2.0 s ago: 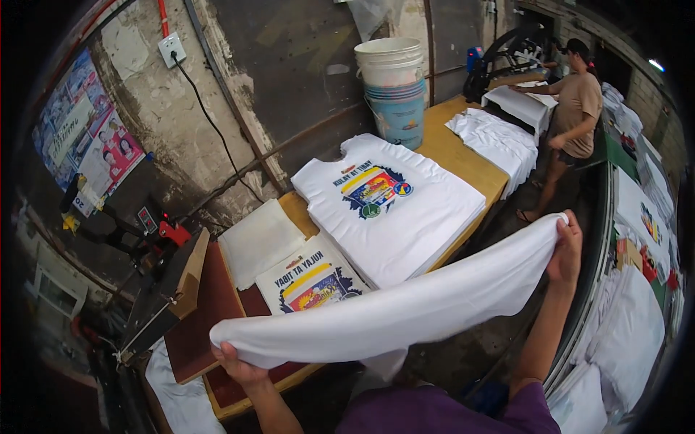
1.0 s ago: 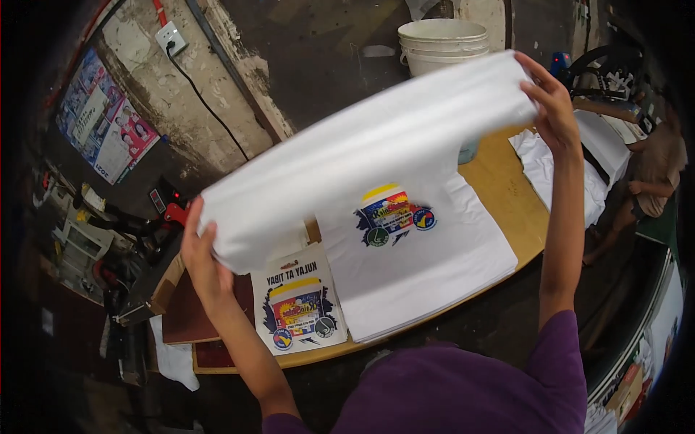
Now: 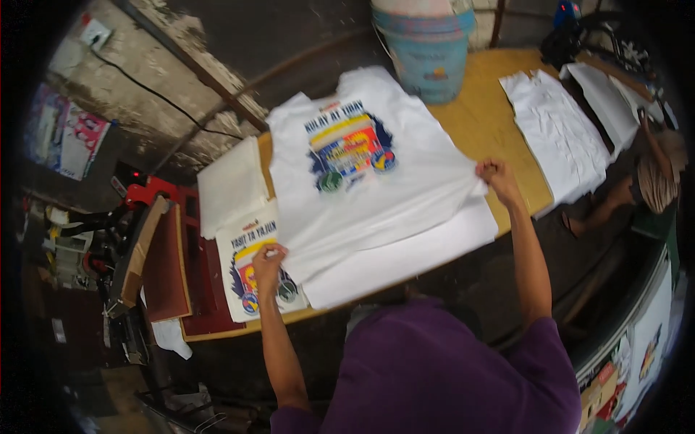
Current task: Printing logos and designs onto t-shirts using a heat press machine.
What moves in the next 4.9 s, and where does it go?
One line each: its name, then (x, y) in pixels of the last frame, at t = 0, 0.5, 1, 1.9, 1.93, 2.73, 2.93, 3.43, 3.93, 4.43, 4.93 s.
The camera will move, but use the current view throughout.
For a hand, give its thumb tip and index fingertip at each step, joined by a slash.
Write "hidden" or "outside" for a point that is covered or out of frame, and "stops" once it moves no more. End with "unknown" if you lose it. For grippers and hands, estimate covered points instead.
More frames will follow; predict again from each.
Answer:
white printed t-shirt: (369, 174) (381, 200) (356, 202) (249, 280) stops
pile of plain white shirts: (170, 336) (170, 336) (170, 336) (170, 336) (170, 336) (170, 336) (161, 311) (166, 307) (166, 311) (163, 309) (155, 312)
left hand: (287, 256)/(280, 244) (299, 298)/(289, 267) (309, 310)/(295, 283) (277, 409)/(267, 402) (275, 409)/(266, 402) (187, 356)/(182, 350) (169, 335)/(163, 331) (164, 327)/(165, 325) (159, 311)/(165, 314) (158, 309)/(160, 306) (157, 324)/(157, 319)
right hand: (478, 178)/(475, 167) (494, 209)/(488, 188) (494, 221)/(493, 200) (290, 312)/(282, 303) (280, 319)/(271, 312) (199, 345)/(197, 340) (195, 334)/(194, 325) (185, 316)/(192, 310) (183, 323)/(178, 310) (175, 321)/(179, 318) (148, 306)/(148, 299)

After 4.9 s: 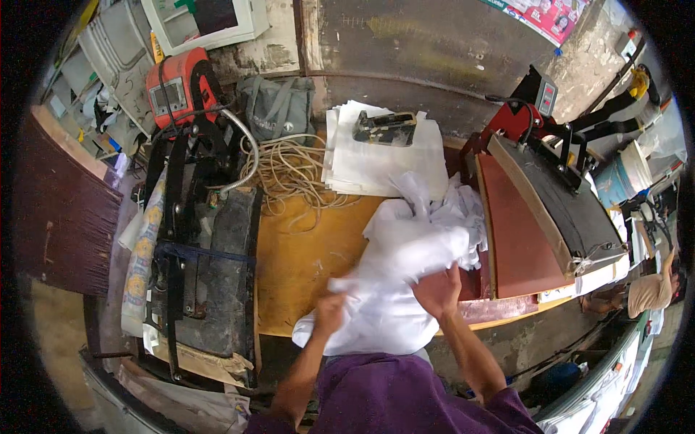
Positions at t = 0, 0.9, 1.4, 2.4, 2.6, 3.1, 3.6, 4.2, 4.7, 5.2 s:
plain white t-shirt: hidden (353, 275) (359, 275) (357, 278) (364, 282) (419, 369) (501, 410) (539, 418) (540, 381) (535, 296)
pile of plain white shirts: (391, 277) (353, 282) stops
left hand: (347, 298)/(351, 288) (305, 330)/(282, 311) (361, 239)/(354, 233) (360, 231)/(353, 229) (380, 262)/(377, 259) (430, 413)/(427, 407) outside/(489, 427) (517, 430)/(518, 426) (477, 403)/(481, 399) (466, 290)/(463, 283)
right hand: (456, 264)/(426, 249) (420, 324)/(431, 303) (381, 260)/(375, 261) (386, 314)/(386, 321) (407, 316)/(409, 316) (447, 399)/(440, 395) (518, 426)/(518, 425) (559, 411)/(563, 406) (582, 352)/(585, 349) (577, 275)/(571, 267)

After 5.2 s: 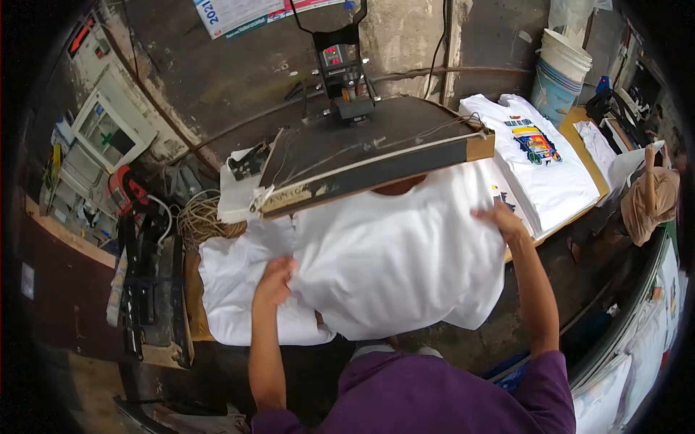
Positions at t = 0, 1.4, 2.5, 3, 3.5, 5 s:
plain white t-shirt: (396, 255) (414, 306) (400, 252) (384, 224) (379, 224) (390, 239)
left hand: (288, 266)/(287, 261) (310, 328)/(310, 322) (250, 232)/(240, 211) (269, 196)/(266, 188) (255, 219)/(255, 214) (288, 278)/(281, 265)
right hand: (472, 209)/(469, 202) (494, 272)/(490, 264) (503, 169)/(492, 137) (440, 140)/(435, 122) (452, 151)/(450, 137) (490, 225)/(491, 212)

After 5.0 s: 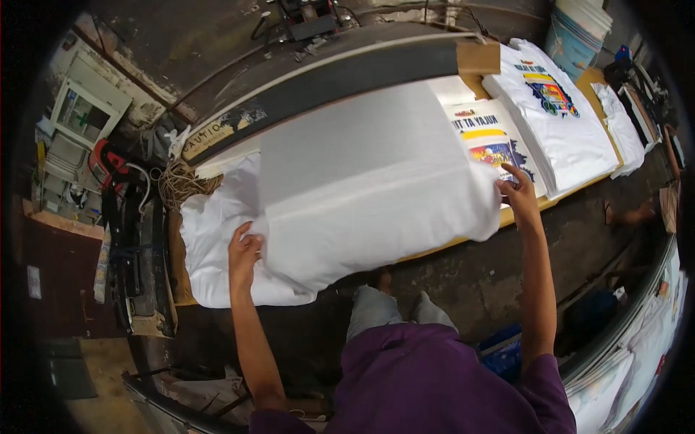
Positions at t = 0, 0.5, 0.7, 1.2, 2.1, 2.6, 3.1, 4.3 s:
plain white t-shirt: (369, 190) (330, 176) (339, 170) (379, 157) (357, 177) stops
design transfer sheet: (494, 146) (494, 146) (494, 146) (494, 146) (530, 164) (548, 279) (411, 267) (349, 149)
left hand: (260, 236)/(254, 222) (255, 174)/(261, 166) (257, 184)/(253, 174) (249, 199)/(247, 172) (411, 266)/(408, 244) (500, 298)/(491, 262) (253, 260)/(270, 217) (366, 217)/(354, 182)
right hand: (499, 181)/(501, 165) (454, 115)/(438, 125) (441, 116)/(429, 118) (474, 127)/(465, 101) (546, 193)/(542, 188) (611, 287)/(619, 265) (571, 198)/(567, 165) (398, 171)/(399, 146)

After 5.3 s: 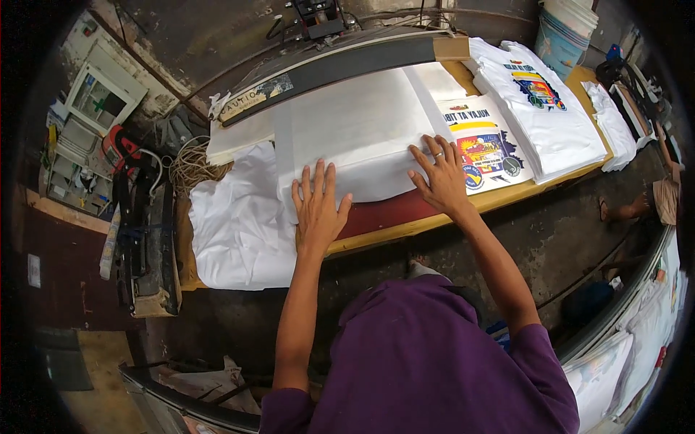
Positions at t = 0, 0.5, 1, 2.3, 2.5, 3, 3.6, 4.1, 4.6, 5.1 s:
white printed t-shirt: (541, 106) (541, 106) (541, 106) (541, 106) (541, 106) (566, 96) (574, 84) stops
design transfer sheet: (356, 122) (358, 121) (368, 130) hidden hidden hidden hidden hidden hidden hidden
black heat press lid with handle: (337, 65) (337, 65) (343, 58) (362, 93) (369, 95) stops
right hand: (414, 172)/(414, 147) (419, 168)/(418, 143) outside (348, 129)/(344, 107) (473, 141)/(474, 127) (536, 176)/(538, 172) (549, 163)/(550, 161) (547, 155)/(549, 155) (551, 149)/(552, 151) (553, 147)/(552, 148)

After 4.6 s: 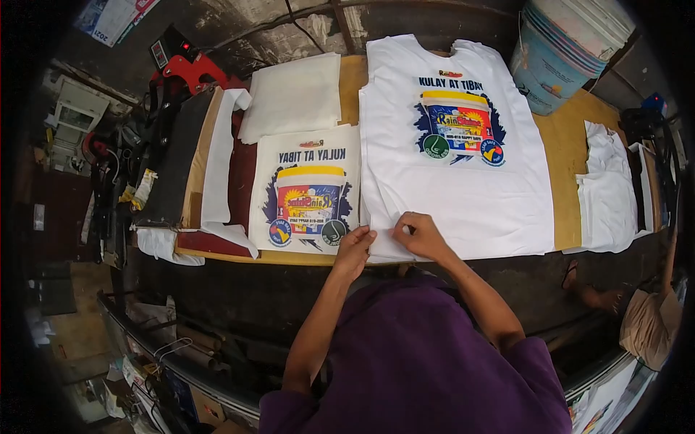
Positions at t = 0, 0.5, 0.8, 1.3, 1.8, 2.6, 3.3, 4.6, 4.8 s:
white printed t-shirt: (456, 152) (455, 151) (451, 154) (441, 153) (449, 151) (462, 152) (459, 152) stops

